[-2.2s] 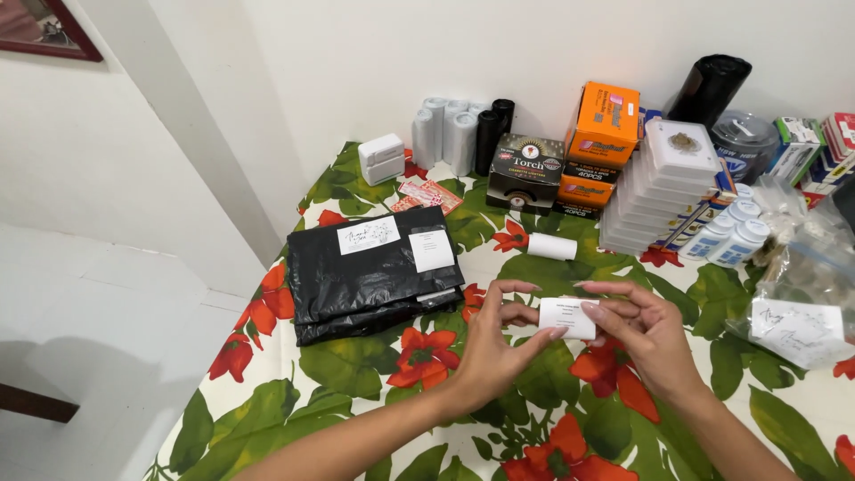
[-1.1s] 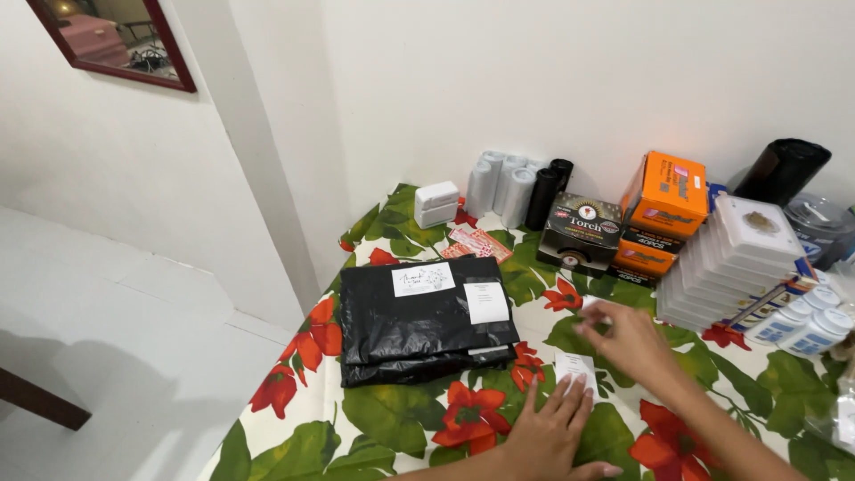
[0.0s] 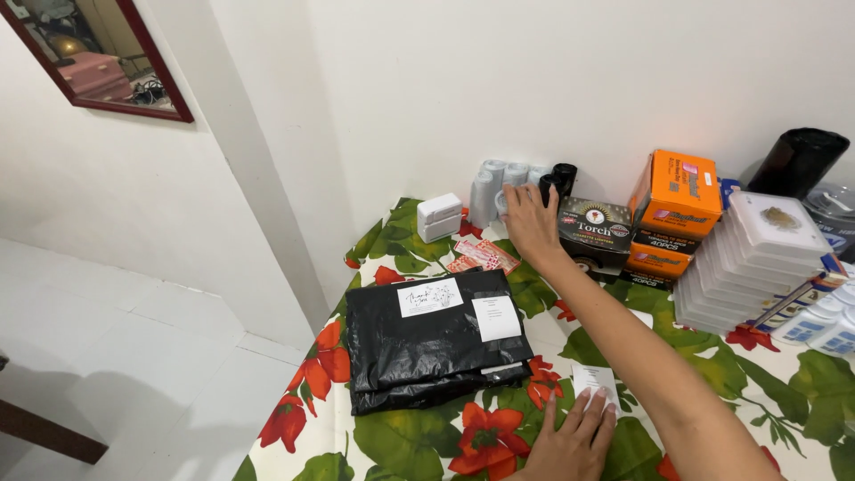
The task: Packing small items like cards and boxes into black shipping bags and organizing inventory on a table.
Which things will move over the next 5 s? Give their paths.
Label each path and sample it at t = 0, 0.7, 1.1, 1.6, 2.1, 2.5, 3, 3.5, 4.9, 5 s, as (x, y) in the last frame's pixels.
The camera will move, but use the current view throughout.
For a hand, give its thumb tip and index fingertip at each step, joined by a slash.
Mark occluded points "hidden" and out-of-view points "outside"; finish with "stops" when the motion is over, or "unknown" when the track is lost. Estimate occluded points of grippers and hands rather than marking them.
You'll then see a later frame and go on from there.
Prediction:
single white printed label: (594, 383) (611, 396) (613, 398) (617, 401) (617, 401) (617, 401) (615, 400) (610, 405) (608, 366) (608, 366)
pale grey bag roll: (505, 207) (576, 229) (757, 380) (775, 431) (768, 466) (724, 473) (666, 367) (596, 352) (599, 363) (599, 363)
small black bag roll: (548, 188) (548, 188) (548, 188) (548, 188) (548, 188) (548, 188) (548, 188) (548, 188) (545, 207) (544, 206)
left hand: (607, 445)/(613, 407) outside/(631, 411) (720, 419)/(694, 359) (782, 446)/(759, 434) outside/(731, 455) outside/(688, 469) (617, 417)/(601, 361) (601, 404)/(606, 384) (595, 399)/(594, 348) (594, 399)/(593, 348)
right hand: (507, 212)/(506, 186) (586, 225)/(598, 207) (798, 374)/(780, 340) (804, 446)/(782, 394) outside/(749, 409) outside/(700, 435) (667, 401)/(658, 337) (602, 367)/(595, 332) (550, 195)/(560, 167) (545, 201)/(555, 169)

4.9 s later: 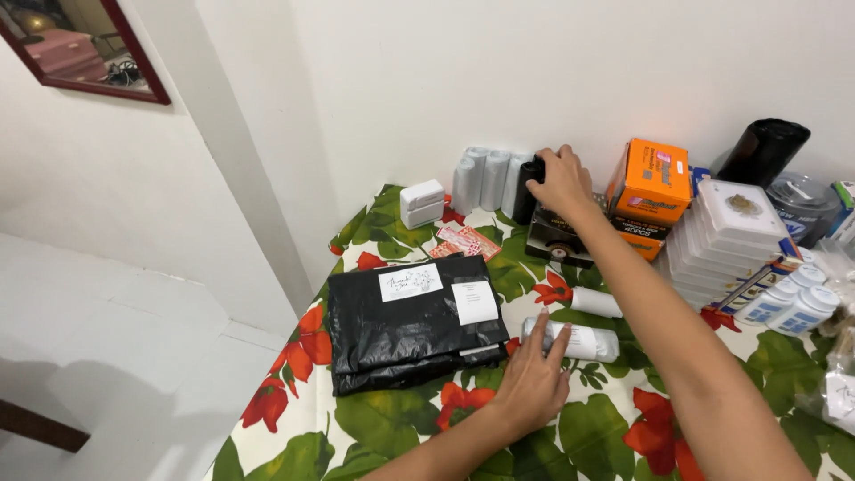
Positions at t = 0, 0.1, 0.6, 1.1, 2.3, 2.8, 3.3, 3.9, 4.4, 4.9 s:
small black bag roll: (526, 192) (525, 192) (524, 198) (575, 196) (670, 431) (670, 462) (673, 462) (627, 374) (620, 379) (597, 380)
left hand: (567, 373)/(568, 326) (566, 373)/(566, 326) (570, 365)/(567, 320) (580, 369)/(570, 322) (642, 452)/(626, 364) (625, 471)/(657, 415) (635, 469)/(643, 444) (622, 367)/(620, 371) (608, 418)/(600, 380) (577, 397)/(572, 369)
right hand: (530, 181)/(540, 154) (525, 186)/(535, 155) (517, 191)/(533, 174) (585, 195)/(596, 168) (678, 453)/(670, 398) outside/(665, 423) outside/(659, 425) (647, 381)/(633, 328) (639, 412)/(609, 339) (626, 396)/(613, 381)

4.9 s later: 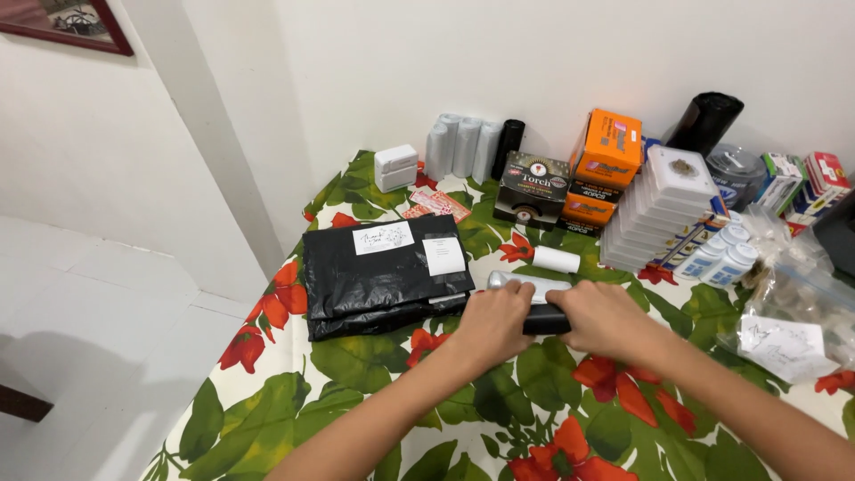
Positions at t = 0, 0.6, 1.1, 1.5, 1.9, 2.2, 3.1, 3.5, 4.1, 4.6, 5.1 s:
small black bag roll: (545, 319) (537, 289) (554, 163) (536, 128) (524, 131) hidden hidden (526, 139) stops
small black bag roll: (509, 144) (509, 144) (509, 144) (509, 144) (509, 144) (499, 142) (511, 128) (584, 191) (585, 350) (546, 316) (544, 317)
left hand: (527, 334)/(524, 311) (515, 330)/(504, 318) (494, 291)/(494, 284) (523, 342)/(522, 349) (525, 338)/(514, 342) (526, 339)/(518, 337) (527, 338)/(523, 337) (519, 339)/(520, 350) (523, 316)/(518, 288) (524, 300)/(527, 291) (519, 290)/(525, 282)
right hand: (569, 333)/(559, 320) (538, 310)/(519, 277) (567, 173)/(554, 151) (558, 123)/(549, 122) (530, 136)/(536, 122) (511, 136)/(517, 108) (516, 115)/(519, 100) (618, 189)/(629, 170) (619, 369)/(621, 340) (557, 332)/(567, 314) (556, 336)/(570, 309)

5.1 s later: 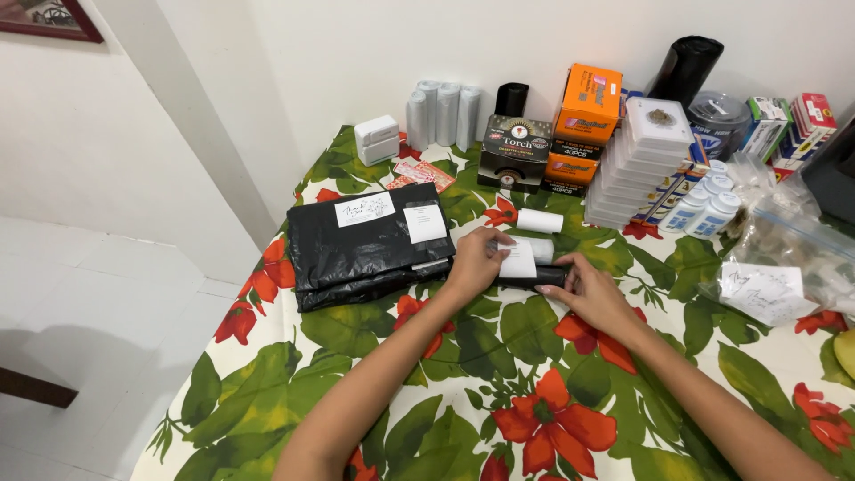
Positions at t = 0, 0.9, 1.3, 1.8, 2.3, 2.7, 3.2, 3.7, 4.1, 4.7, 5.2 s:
single white printed label: (517, 259) (519, 258) (492, 240) (464, 211) (470, 216) (478, 228) (478, 228) (480, 229) (484, 226) (501, 227) (475, 203)
curled bunch of white labels: (540, 220) (540, 220) (540, 220) (540, 220) (540, 220) (541, 220) (544, 220) (562, 262) stops
pale grey bag roll: (529, 250) (515, 241) (483, 223) (461, 195) (463, 201) (477, 204) stops
small black bag roll: (534, 277) (520, 279) (483, 249) (456, 216) (467, 226) (481, 228) stops
stack of black labelled shipping bags: (370, 244) (370, 244) (371, 244) (356, 226) (339, 206) stops
left hand: (507, 251)/(512, 243) (505, 254)/(502, 242) (429, 280)/(427, 235) (376, 253)/(396, 223) (368, 259)/(384, 209) (422, 271)/(434, 236) (476, 267)/(476, 246) (469, 246)/(458, 216) (481, 241)/(463, 215) (489, 227)/(483, 211) (468, 205)/(461, 196)
right hand: (544, 293)/(557, 267) (511, 286)/(503, 244) (487, 263)/(485, 225) (462, 231)/(458, 195) (468, 244)/(460, 203) (557, 228)/(578, 216) (554, 223)/(577, 206) (577, 265)/(592, 234) (576, 266)/(587, 237) stops

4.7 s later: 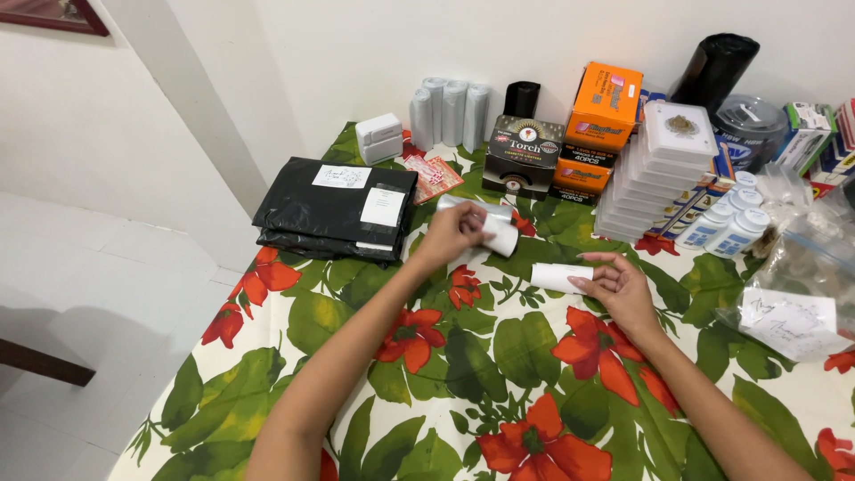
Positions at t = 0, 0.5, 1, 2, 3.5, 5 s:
single white printed label: (500, 237) (475, 209) stops
curled bunch of white labels: (562, 278) (563, 279) (563, 276) (596, 279) (631, 251) (617, 257)
left hand: (487, 236)/(481, 219) (467, 211)/(461, 202) (463, 216)/(452, 193) (586, 260)/(586, 267) (583, 265)/(571, 227) (586, 264)/(570, 268)
right hand: (575, 285)/(586, 255) (576, 285)/(586, 256) (580, 284)/(597, 250) (604, 299)/(632, 222) (667, 266)/(684, 205) (644, 277)/(667, 226)

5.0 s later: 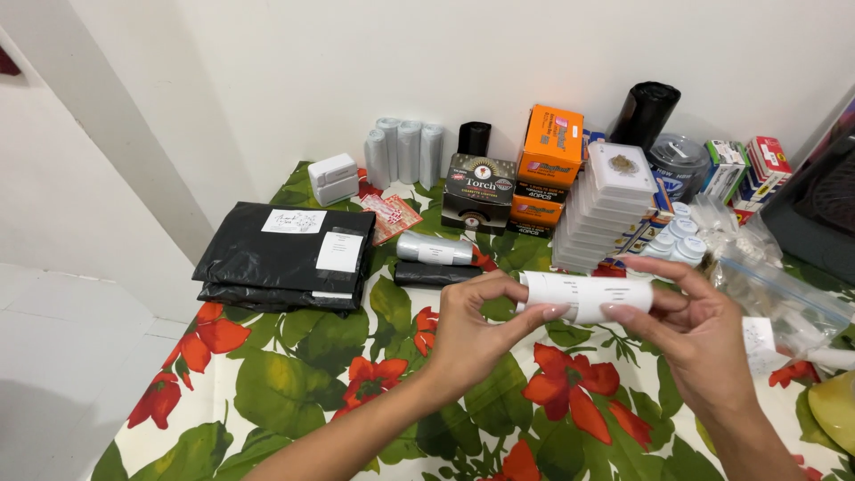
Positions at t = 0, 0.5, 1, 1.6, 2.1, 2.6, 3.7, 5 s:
curled bunch of white labels: (585, 297) (609, 290) (609, 290) (611, 289) (610, 288) (567, 295) (570, 286) (573, 288)
left hand: (558, 309)/(542, 312) (542, 294)/(547, 310) (544, 298)/(538, 280) (541, 301)/(536, 261) (542, 303)/(534, 276) (563, 321)/(547, 282) (562, 309)/(557, 244) (573, 314)/(572, 263)
right hand: (612, 314)/(627, 262) (641, 306)/(668, 259) (644, 308)/(671, 262) (644, 308)/(671, 262) (641, 307)/(667, 263) (573, 304)/(589, 261) (644, 244)/(630, 243) (605, 298)/(600, 298)

